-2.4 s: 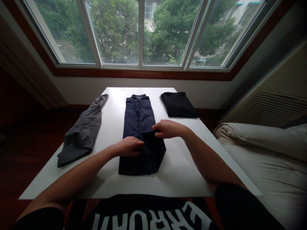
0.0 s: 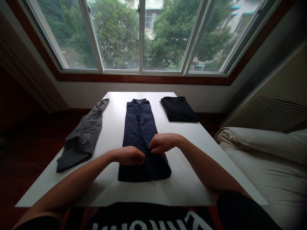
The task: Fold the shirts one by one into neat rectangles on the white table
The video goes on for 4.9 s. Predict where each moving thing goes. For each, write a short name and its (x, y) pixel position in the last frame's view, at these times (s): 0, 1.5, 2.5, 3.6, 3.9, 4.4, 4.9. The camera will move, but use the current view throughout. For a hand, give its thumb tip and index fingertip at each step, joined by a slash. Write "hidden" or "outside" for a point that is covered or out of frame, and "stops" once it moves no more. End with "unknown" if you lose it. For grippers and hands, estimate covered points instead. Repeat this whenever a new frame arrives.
left hand: (138, 164)/(141, 166) (126, 154)/(139, 149) (126, 168)/(138, 166) unknown
right hand: (154, 153)/(159, 154) (163, 159)/(155, 151) (164, 177)/(153, 172) (155, 109)/(156, 112) (150, 116)/(151, 116) (150, 111)/(151, 111) (142, 122)/(144, 116)

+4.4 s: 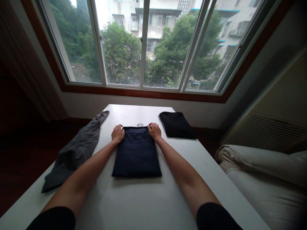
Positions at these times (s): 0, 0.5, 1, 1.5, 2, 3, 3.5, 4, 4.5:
navy blue shirt: (137, 151) (138, 152) (136, 152) (136, 147) (140, 139) (139, 141) (139, 141) (143, 141) (142, 141)
left hand: (124, 130)/(123, 128) (136, 136)/(135, 131) (132, 134)/(131, 129) (130, 134)/(130, 130) (125, 140)/(126, 138) (127, 140)/(127, 142) (142, 157)/(145, 147) (150, 157)/(150, 147) (145, 155)/(146, 146)
right hand: (148, 127)/(149, 126) (139, 137)/(141, 131) (138, 139)/(138, 133) (138, 135)/(141, 129) (142, 134)/(143, 129) (142, 135)/(144, 130) (147, 133)/(147, 132) (159, 148)/(157, 146) (160, 154)/(155, 156)

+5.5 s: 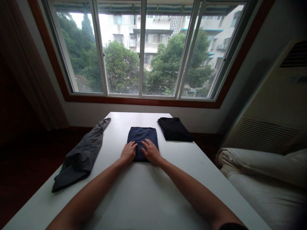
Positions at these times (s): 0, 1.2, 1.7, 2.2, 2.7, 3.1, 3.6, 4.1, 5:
left hand: (136, 149)/(138, 145) (139, 149)/(139, 143) (138, 149)/(137, 143) (137, 146)/(136, 146) (139, 150)/(141, 143) (142, 153)/(142, 146) stops
right hand: (142, 150)/(142, 143) (145, 150)/(146, 143) (148, 149)/(151, 143) (144, 147)/(145, 141) (150, 145)/(152, 139) (146, 147)/(151, 141) (144, 149)/(145, 141) (146, 148)/(147, 141) (148, 146)/(149, 139)

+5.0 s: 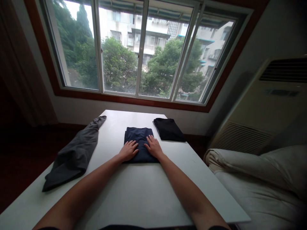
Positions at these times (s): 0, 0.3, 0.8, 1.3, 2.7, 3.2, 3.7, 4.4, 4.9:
navy blue shirt: (140, 144) (140, 145) (140, 145) (140, 144) (140, 144) (140, 145) (140, 144) (143, 159) (144, 165)
right hand: (145, 144)/(146, 138) (146, 143)/(146, 141) (147, 143)/(147, 145) (146, 144)/(146, 146) (145, 145)/(145, 144) (147, 144)/(147, 139) (147, 145)/(148, 140) (144, 146)/(144, 138) (145, 145)/(145, 139)

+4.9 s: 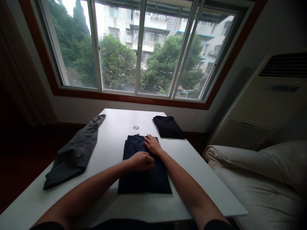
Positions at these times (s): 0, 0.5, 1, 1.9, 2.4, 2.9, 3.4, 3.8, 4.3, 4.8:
left hand: (152, 166)/(148, 168) (141, 151)/(141, 144) (134, 144)/(132, 138) (138, 147)/(137, 141) (135, 144)/(132, 138) (130, 142)/(127, 137) (126, 140)/(122, 136) (127, 140)/(125, 135) (126, 140)/(125, 138) (126, 141)/(126, 138)
right hand: (145, 143)/(144, 137) (145, 143)/(144, 138) (143, 144)/(143, 138) (145, 142)/(146, 137) (145, 143)/(145, 137) (145, 143)/(145, 137) (145, 142)/(147, 136) (144, 143)/(145, 135) (137, 151)/(136, 142) (141, 144)/(143, 138)

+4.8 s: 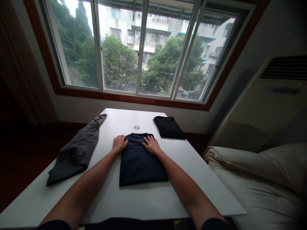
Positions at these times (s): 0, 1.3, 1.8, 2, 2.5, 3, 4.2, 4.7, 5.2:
navy blue shirt: (142, 158) (143, 154) (145, 152) (145, 152) (144, 152) (154, 146) (169, 126) stops
left hand: (127, 140)/(127, 137) (133, 142)/(133, 138) (135, 177)/(139, 167) (129, 176)/(130, 171) (124, 167)/(127, 168) (135, 125)/(134, 128) (165, 141)/(167, 140) (118, 130)/(116, 129) unknown
right hand: (142, 143)/(144, 137) (142, 147)/(142, 141) (149, 161)/(149, 157) (154, 178)/(152, 167) (162, 169)/(154, 166) (176, 131)/(174, 131) (175, 133)/(175, 133) (159, 131)/(160, 130) (147, 134)/(147, 134)

